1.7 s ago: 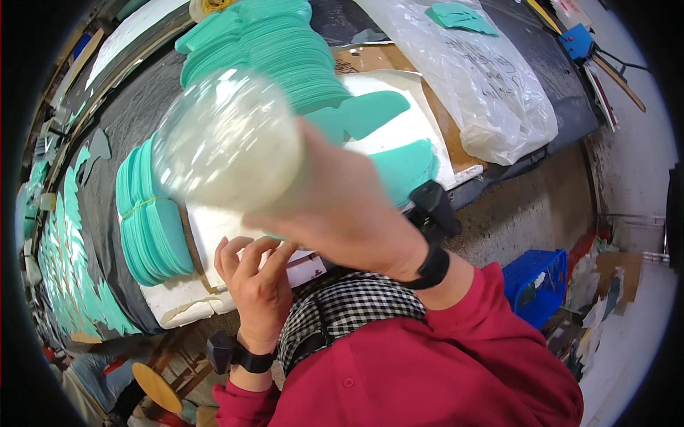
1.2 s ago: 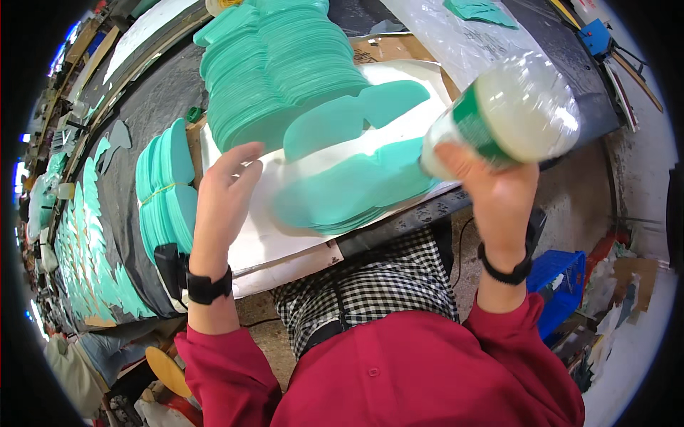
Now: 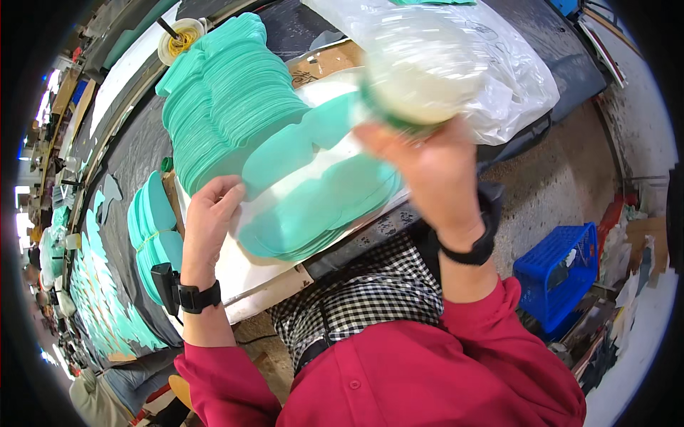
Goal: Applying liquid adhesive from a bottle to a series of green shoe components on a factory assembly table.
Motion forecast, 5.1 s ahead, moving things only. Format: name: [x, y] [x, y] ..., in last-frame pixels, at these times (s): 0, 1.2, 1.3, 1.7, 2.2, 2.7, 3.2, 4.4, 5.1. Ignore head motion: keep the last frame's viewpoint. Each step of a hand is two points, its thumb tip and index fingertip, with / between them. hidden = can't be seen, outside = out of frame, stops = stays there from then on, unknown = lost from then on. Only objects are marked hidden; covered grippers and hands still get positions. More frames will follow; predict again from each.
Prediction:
clear plastic glue bottle with green label: [415, 83] [247, 149] [292, 107] [190, 217] [216, 206] [226, 169] [372, 66] [308, 121] [273, 250]
flat green shoe piece: [305, 139] [278, 230] [283, 221] [296, 203] [321, 196] [268, 250] [298, 213] [303, 220] [311, 208]
left hand: [239, 186]/[244, 185] [251, 265]/[253, 268] [249, 261]/[251, 264] [229, 266]/[249, 263] [206, 259]/[224, 240] [240, 262]/[251, 252] [248, 264]/[248, 257] [243, 273]/[247, 268] [245, 280]/[232, 249]
right hand: [360, 136]/[381, 93] [248, 223]/[241, 151] [269, 170]/[276, 111] [207, 276]/[195, 210] [218, 282]/[206, 216] [217, 251]/[211, 191] [339, 113]/[353, 68] [276, 187]/[288, 132] [255, 310]/[232, 262]

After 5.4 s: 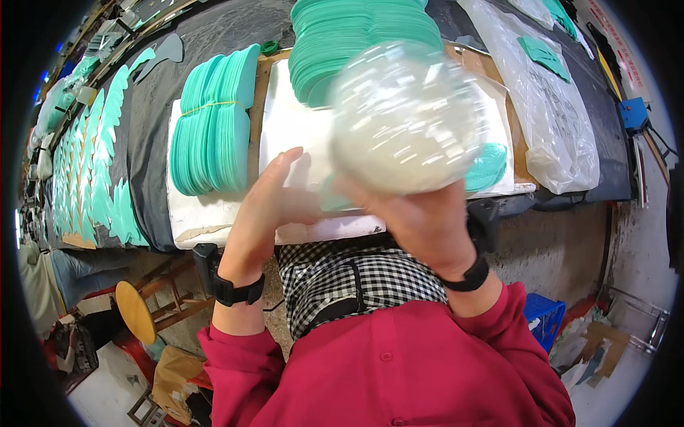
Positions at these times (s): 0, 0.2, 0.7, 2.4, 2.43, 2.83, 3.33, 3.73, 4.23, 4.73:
clear plastic glue bottle with green label: [404, 126] [500, 124] [447, 171] [544, 154] [542, 149] [522, 137] [525, 93] [532, 95] [540, 158] [455, 138]
left hand: [284, 165]/[304, 164] [284, 155]/[302, 149] [288, 143]/[318, 145] [360, 206]/[372, 179] [359, 206]/[374, 178] [362, 201]/[378, 185] [355, 200]/[370, 186] [355, 199]/[369, 186] [347, 199]/[360, 189] [295, 204]/[304, 192]
right hand: [345, 189]/[374, 116] [454, 140]/[472, 109] [427, 189]/[450, 116] [515, 158]/[543, 122] [509, 158]/[540, 117] [462, 164]/[490, 115] [483, 114]/[500, 87] [497, 115]/[509, 93] [488, 176]/[522, 131] [391, 193]/[403, 130]

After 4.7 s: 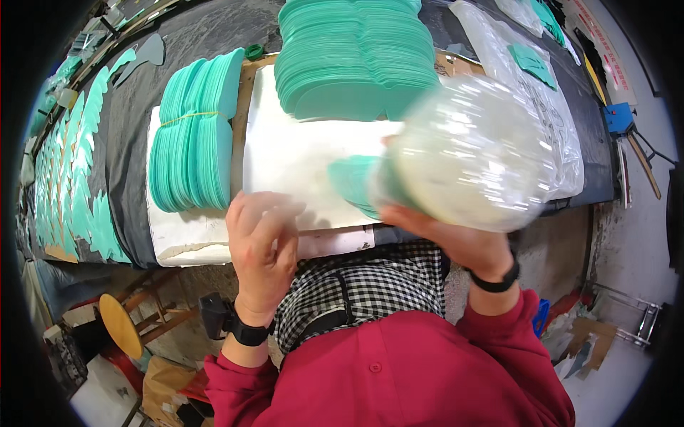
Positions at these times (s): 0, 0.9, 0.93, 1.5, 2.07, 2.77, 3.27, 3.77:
clear plastic glue bottle with green label: [457, 160] [533, 115] [543, 124] [542, 135] [517, 96] [360, 171] [551, 153] [560, 197]
flat green shoe piece: hidden hidden hidden hidden hidden hidden [443, 109] [403, 98]
left hand: [286, 220]/[297, 209] [297, 195]/[305, 178] [289, 184]/[296, 165] [260, 124]/[258, 103] [278, 119]/[276, 103] [244, 131]/[244, 106] [290, 114]/[282, 77] [310, 118]/[297, 53]
right hand: [391, 214]/[405, 149] [498, 135]/[513, 106] [510, 138]/[522, 117] [468, 170]/[497, 124] [490, 123]/[511, 98] [362, 212]/[409, 134] [506, 169]/[522, 133] [569, 198]/[571, 179]

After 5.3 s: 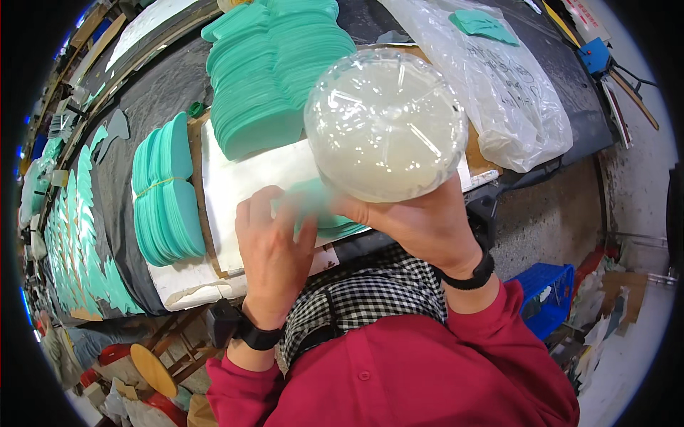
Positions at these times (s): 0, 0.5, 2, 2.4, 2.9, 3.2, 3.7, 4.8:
clear plastic glue bottle with green label: [383, 130] [386, 105] [283, 141] [253, 164] [533, 153] [496, 156] [409, 87] [482, 136]
flat green shoe piece: [315, 201] [324, 202] [324, 202] [324, 202] [371, 184] [365, 189] [368, 189] [353, 193]
left hand: [304, 215]/[301, 192] [272, 258]/[267, 242] [237, 272]/[232, 255] [255, 259]/[252, 242] [289, 230]/[281, 210] [277, 227]/[262, 198] [274, 216]/[271, 191] [286, 227]/[302, 217]
right hand: [340, 192]/[354, 131] [330, 181]/[348, 117] [241, 240]/[236, 199] [268, 219]/[267, 147] [499, 156]/[517, 138] [429, 187]/[450, 150] [395, 141]/[410, 86] [419, 183]/[444, 123]

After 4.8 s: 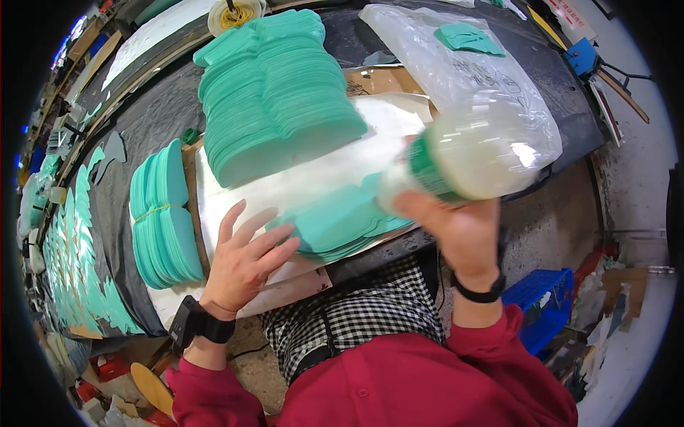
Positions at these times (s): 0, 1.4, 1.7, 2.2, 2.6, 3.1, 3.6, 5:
clear plastic glue bottle with green label: [462, 158] [357, 122] [483, 99] [427, 173] [195, 195] [358, 92] [490, 158] [506, 182]
flat green shoe piece: hidden hidden hidden hidden hidden [278, 150] [288, 149] [355, 202]
left hand: [279, 252]/[293, 243] [297, 271]/[313, 251] [296, 270]/[312, 252] [279, 277]/[293, 260] [249, 289]/[256, 273] [221, 253]/[225, 238] [231, 182]/[207, 145] [287, 230]/[277, 209]
right hand: [401, 208]/[424, 148] [330, 182]/[345, 128] [444, 124]/[460, 98] [364, 225]/[377, 177] [229, 234]/[217, 163] [339, 143]/[355, 93] [445, 180]/[463, 145] [468, 198]/[495, 145]

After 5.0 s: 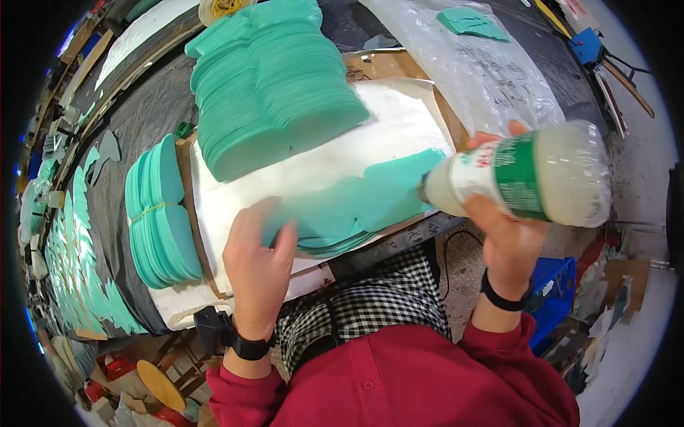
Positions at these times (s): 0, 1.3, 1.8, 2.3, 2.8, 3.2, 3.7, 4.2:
clear plastic glue bottle with green label: [518, 176] [431, 153] [476, 217] [218, 239] [200, 162] [194, 176] [177, 183] [402, 127]
flat green shoe piece: [358, 197] [319, 218] stops
left hand: [287, 225]/[275, 204] [264, 263]/[265, 247] [261, 261]/[265, 249] [231, 286]/[225, 261] [215, 286]/[212, 266] [224, 286]/[223, 270] [237, 261]/[241, 245] [251, 226]/[256, 213]
right hand: [479, 193]/[506, 136] [361, 214]/[369, 172] [416, 228]/[467, 161] [241, 281]/[212, 213] [194, 259]/[180, 187] [209, 240]/[199, 167] [207, 228]/[194, 168] [342, 207]/[355, 143]

